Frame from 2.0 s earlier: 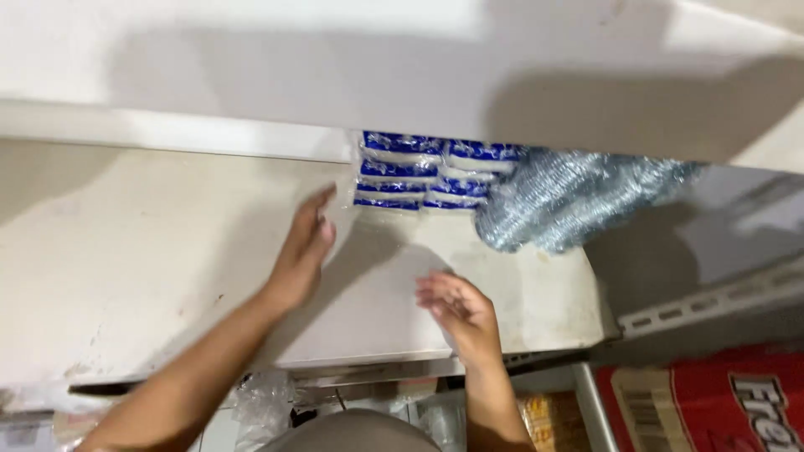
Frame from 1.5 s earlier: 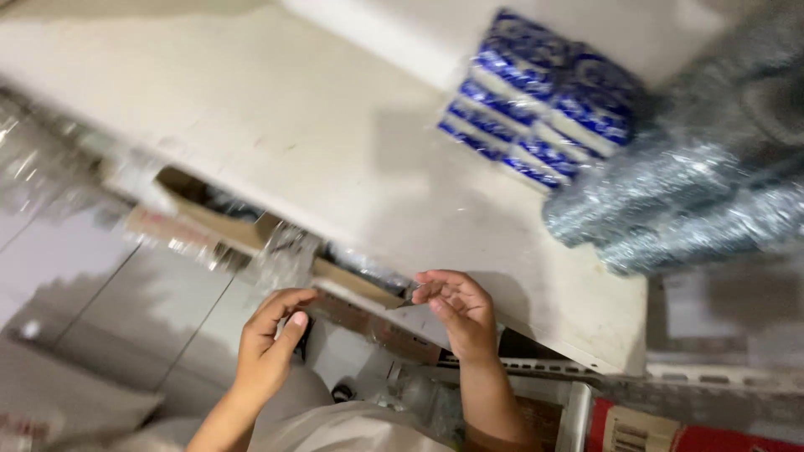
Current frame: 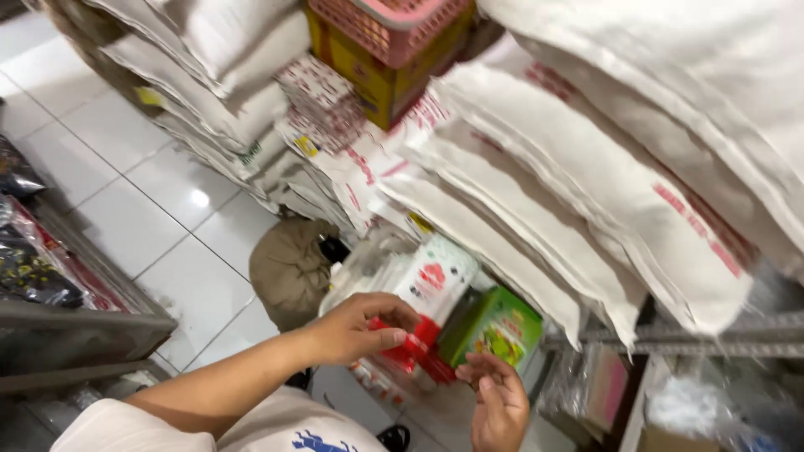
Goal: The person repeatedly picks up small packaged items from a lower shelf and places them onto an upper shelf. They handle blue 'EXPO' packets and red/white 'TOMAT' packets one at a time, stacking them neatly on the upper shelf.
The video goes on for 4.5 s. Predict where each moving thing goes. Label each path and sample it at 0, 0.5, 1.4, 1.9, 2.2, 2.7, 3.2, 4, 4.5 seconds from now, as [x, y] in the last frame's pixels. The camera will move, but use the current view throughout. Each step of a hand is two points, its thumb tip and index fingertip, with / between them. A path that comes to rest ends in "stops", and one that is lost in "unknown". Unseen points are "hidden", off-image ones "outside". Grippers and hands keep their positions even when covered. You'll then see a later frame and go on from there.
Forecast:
left hand: [400, 335]/[412, 324] [417, 304]/[428, 307] [277, 152]/[288, 160] [252, 135]/[265, 142] [234, 120]/[248, 126] [215, 65]/[229, 69] outside outside outside
right hand: [487, 378]/[487, 353] [487, 360]/[481, 339] [306, 207]/[307, 196] [256, 186]/[262, 168] [263, 176]/[266, 154] [267, 136]/[272, 122] outside outside outside

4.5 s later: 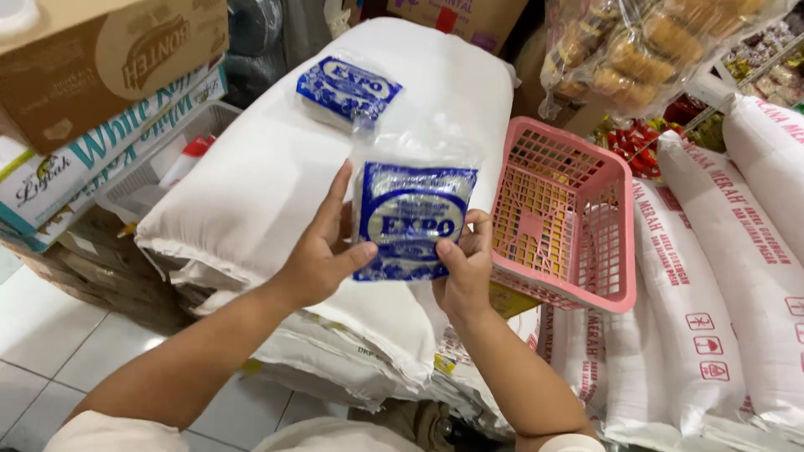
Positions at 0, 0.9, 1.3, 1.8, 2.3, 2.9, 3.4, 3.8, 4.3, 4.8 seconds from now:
blue EXPO packet: [413, 216] outside outside outside outside outside outside outside outside outside
left hand: [372, 246]/[353, 174] outside/[544, 414] outside outside/[608, 441] [557, 408]/[589, 436] [537, 392]/[567, 440] [569, 436]/[573, 448] outside outside outside
right hand: [441, 242]/[460, 221] outside/[622, 439] outside outside outside outside outside outside outside outside

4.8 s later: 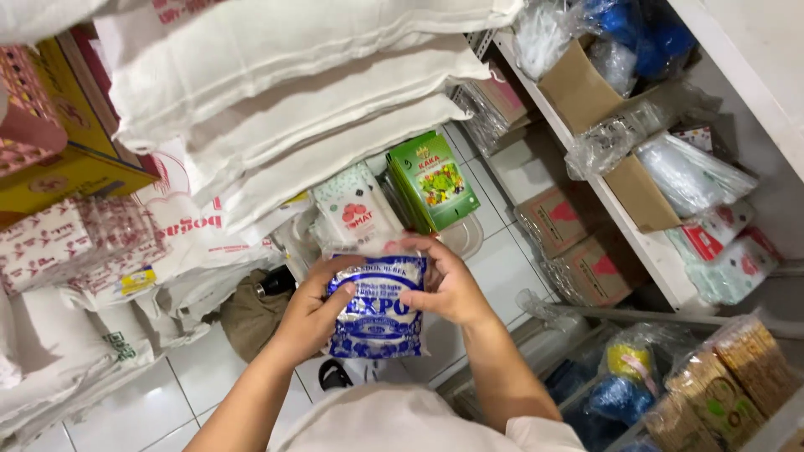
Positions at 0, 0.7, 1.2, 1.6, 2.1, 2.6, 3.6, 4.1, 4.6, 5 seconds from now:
blue EXPO packet: [376, 304] [551, 236] [674, 201] [712, 180] outside outside outside outside outside outside
left hand: [353, 285]/[353, 250] [492, 229]/[488, 199] [602, 206]/[592, 178] [641, 195]/[628, 177] [738, 129]/[727, 128] outside outside outside outside [727, 139]/[724, 137]
right hand: [404, 299]/[401, 243] [547, 255]/[539, 212] [661, 216]/[649, 203] [698, 198]/[691, 189] [767, 180]/[739, 164] outside outside outside outside outside

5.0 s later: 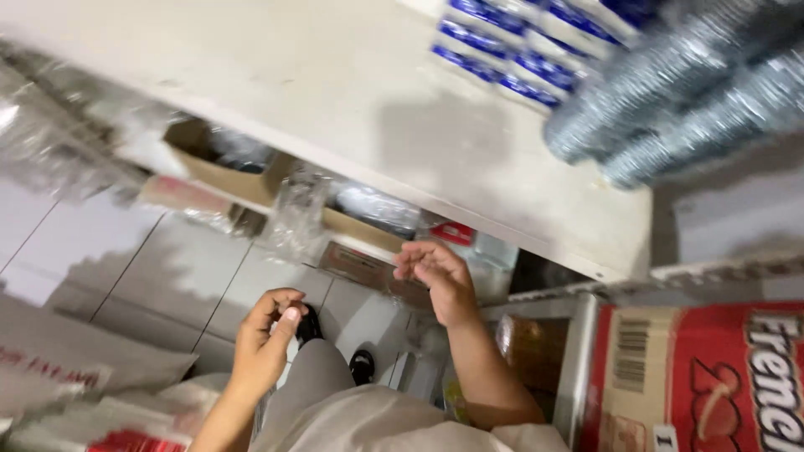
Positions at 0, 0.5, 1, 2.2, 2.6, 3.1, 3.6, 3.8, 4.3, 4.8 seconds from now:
left hand: [294, 310]/[299, 298] outside outside outside outside outside outside outside unknown
right hand: [420, 267]/[407, 249] [248, 354]/[231, 339] outside outside outside outside outside outside unknown

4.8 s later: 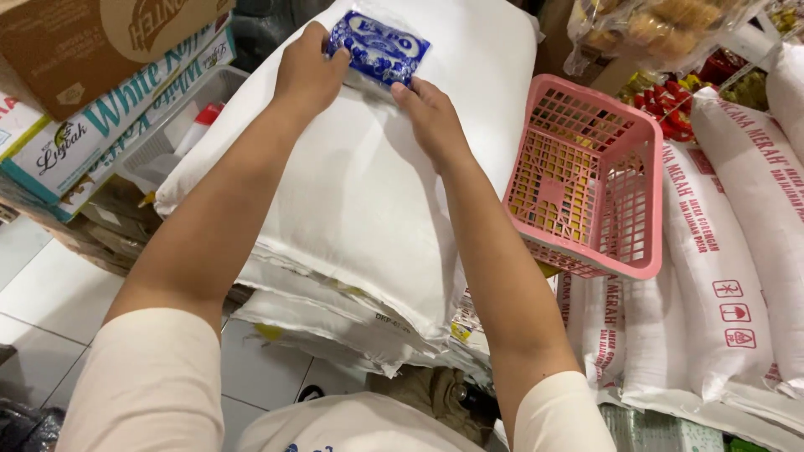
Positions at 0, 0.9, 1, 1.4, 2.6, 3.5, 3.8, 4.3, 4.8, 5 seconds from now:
blue EXPO packet: [377, 50] [533, 377] [561, 424] outside outside outside outside outside outside outside
left hand: [344, 51]/[329, 46] [491, 386]/[481, 341] [526, 425]/[523, 393] outside outside/[615, 408] outside outside outside outside outside
right hand: [398, 90]/[401, 83] [552, 390]/[560, 335] [581, 434]/[591, 374] outside outside outside outside outside outside outside

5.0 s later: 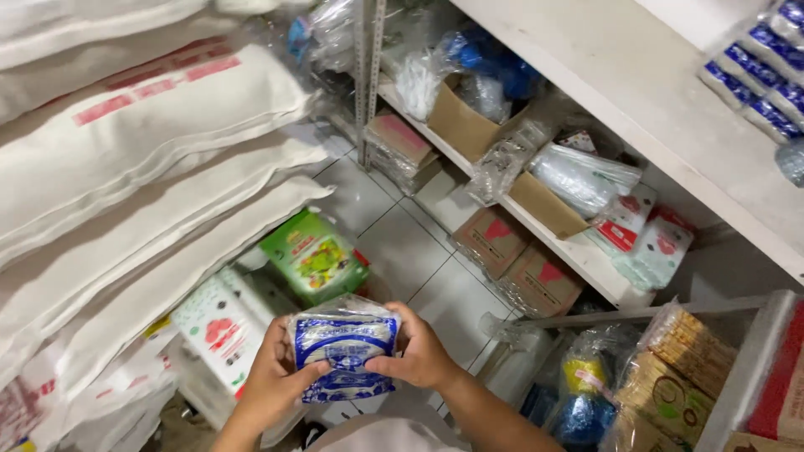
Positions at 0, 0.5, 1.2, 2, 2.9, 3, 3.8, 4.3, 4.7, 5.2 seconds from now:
blue EXPO packet: [345, 354] [544, 223] [743, 45] outside outside hidden hidden hidden hidden hidden
red and white TOMAT packet: [224, 333] [224, 333] [224, 333] [224, 333] [224, 333] [224, 333] [224, 333] [224, 333] [224, 333] [216, 355]
left hand: [326, 363]/[310, 321] [472, 255]/[464, 230] [686, 54]/[681, 50] outside [544, 171]/[542, 173] [532, 186]/[529, 188] [310, 331]/[315, 333] [226, 389]/[239, 385] [236, 398]/[236, 391] [219, 381]/[212, 381]
right hand: [370, 364]/[374, 311] [534, 246]/[523, 218] [726, 113]/[710, 105] [759, 41]/[793, 15] [647, 181]/[635, 165] [630, 188]/[617, 172] [381, 276]/[363, 265] [286, 330]/[267, 325] [278, 338]/[257, 338] [257, 348]/[242, 328]

